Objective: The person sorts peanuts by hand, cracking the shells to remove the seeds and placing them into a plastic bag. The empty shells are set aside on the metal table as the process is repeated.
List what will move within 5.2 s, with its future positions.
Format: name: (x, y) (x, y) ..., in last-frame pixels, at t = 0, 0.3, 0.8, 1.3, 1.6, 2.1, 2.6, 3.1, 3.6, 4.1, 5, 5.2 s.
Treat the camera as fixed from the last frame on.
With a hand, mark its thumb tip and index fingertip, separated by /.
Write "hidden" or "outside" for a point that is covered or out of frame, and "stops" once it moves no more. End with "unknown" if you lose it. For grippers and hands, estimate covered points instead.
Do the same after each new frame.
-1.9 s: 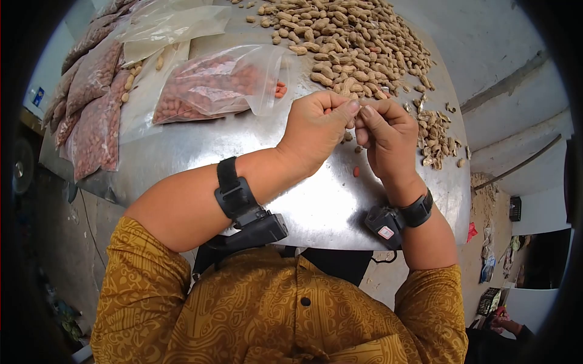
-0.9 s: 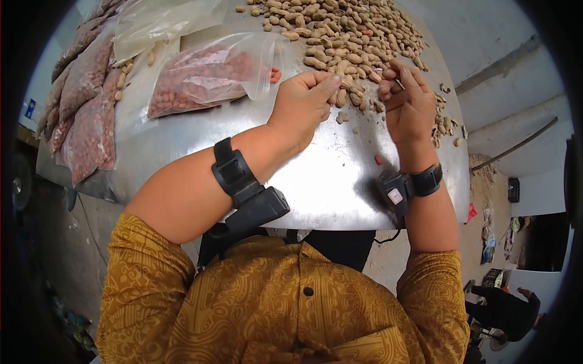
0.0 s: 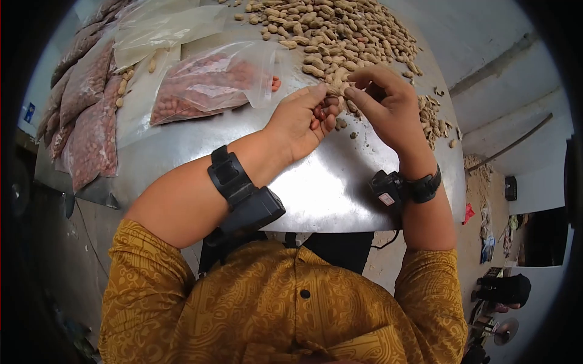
left hand: (324, 81)/(330, 94) (336, 89)/(340, 99) (338, 84)/(339, 100) (337, 85)/(340, 100) (342, 90)/(342, 99) (325, 79)/(344, 96) (343, 97)/(344, 92) (344, 96)/(348, 95) (341, 99)/(342, 107) (334, 99)/(336, 101) (342, 86)/(344, 100) (352, 89)/(351, 104)
right hand: (348, 92)/(350, 81) (347, 96)/(344, 95) (357, 92)/(352, 93) (344, 101)/(339, 93) (356, 95)/(351, 90) (351, 106)/(346, 90) (356, 94)/(354, 84) (349, 98)/(345, 84) (348, 98)/(342, 88) (338, 103)/(338, 94) (349, 97)/(335, 86) (356, 92)/(343, 86)

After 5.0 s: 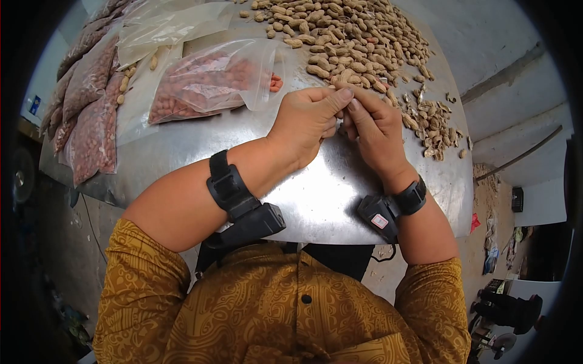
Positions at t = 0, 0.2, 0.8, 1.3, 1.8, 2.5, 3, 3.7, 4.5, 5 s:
handful of red peanut kernels: hidden hidden hidden hidden (321, 121) (321, 122) (321, 114) (323, 102) (310, 100) (302, 98)
cracked peanut pod: hidden hidden (355, 100) (345, 100) (338, 100) (333, 108) (350, 99) (350, 101) (348, 103) hidden
left hand: (344, 89)/(346, 105) (355, 93)/(353, 109) (347, 98)/(355, 101) (342, 97)/(348, 99) (332, 95)/(338, 99) (331, 91)/(338, 99) (346, 102)/(346, 98) (349, 107)/(348, 103) (339, 98)/(340, 98) (291, 66)/(315, 79)
right hand: (352, 101)/(338, 89) (360, 96)/(346, 89) (366, 93)/(354, 94) (354, 96)/(343, 92) (349, 102)/(341, 91) (349, 102)/(345, 89) (358, 99)/(350, 92) (355, 100)/(349, 92) (356, 104)/(349, 95) (352, 109)/(349, 99)

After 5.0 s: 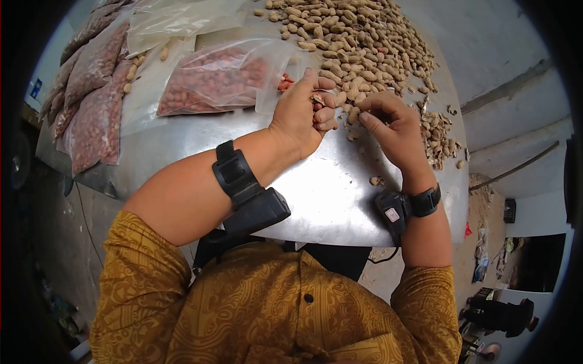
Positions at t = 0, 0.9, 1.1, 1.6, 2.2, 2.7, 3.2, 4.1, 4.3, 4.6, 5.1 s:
handful of red peanut kernels: (318, 103) (303, 94) (304, 92) (303, 89) (310, 99) (313, 95) hidden hidden hidden (321, 104) (327, 120)
left hand: (310, 70)/(332, 85) (280, 57)/(318, 62) (280, 56)/(317, 61) (279, 53)/(317, 57) (288, 59)/(332, 63) (288, 60)/(330, 63) (321, 70)/(330, 79) (351, 104)/(344, 111) (343, 87)/(351, 101) (322, 70)/(345, 88) (334, 79)/(350, 106)
right hand: (365, 117)/(362, 107) (313, 132)/(317, 123) (309, 133)/(313, 123) (330, 110)/(336, 109) (314, 96)/(312, 90) (327, 93)/(321, 88) (377, 131)/(370, 133) (448, 157)/(450, 144) (382, 158)/(380, 144) (352, 141)/(344, 135) (356, 113)/(353, 105)

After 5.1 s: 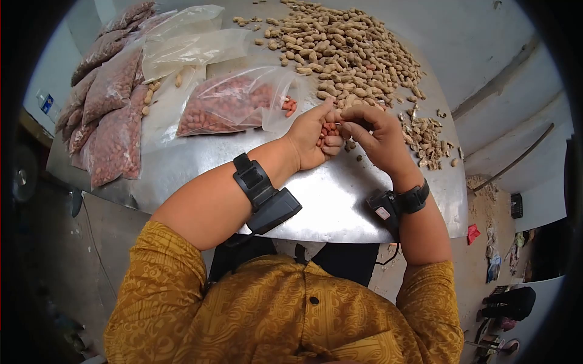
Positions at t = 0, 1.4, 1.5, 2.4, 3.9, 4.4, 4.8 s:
open clear plastic bag of red peanut kernels: (237, 102) (248, 105) (251, 111) (195, 65) (190, 69) stops
left hand: (329, 98)/(344, 119) (301, 112)/(288, 100) (318, 121)/(298, 107) (183, 11)/(169, 11) (311, 94)/(330, 115) (345, 92)/(380, 118) (339, 96)/(378, 116)
right hand: (349, 124)/(346, 117) (384, 118)/(379, 112) (382, 118)/(377, 112) (379, 121)/(374, 113) (373, 123)/(369, 115) (381, 122)/(375, 110) (369, 125)/(368, 109)

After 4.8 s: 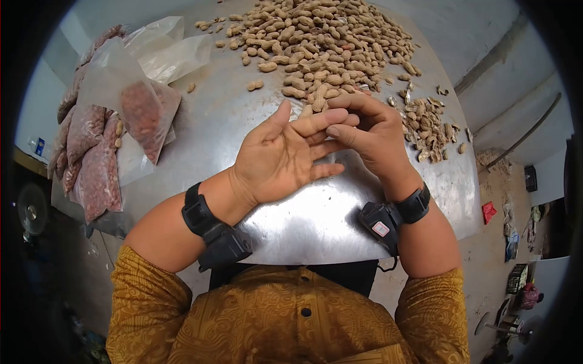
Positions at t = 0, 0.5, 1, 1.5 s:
right hand: (334, 126)/(332, 105) (332, 126)/(332, 103) (338, 117)/(333, 107) (343, 111)/(331, 107)

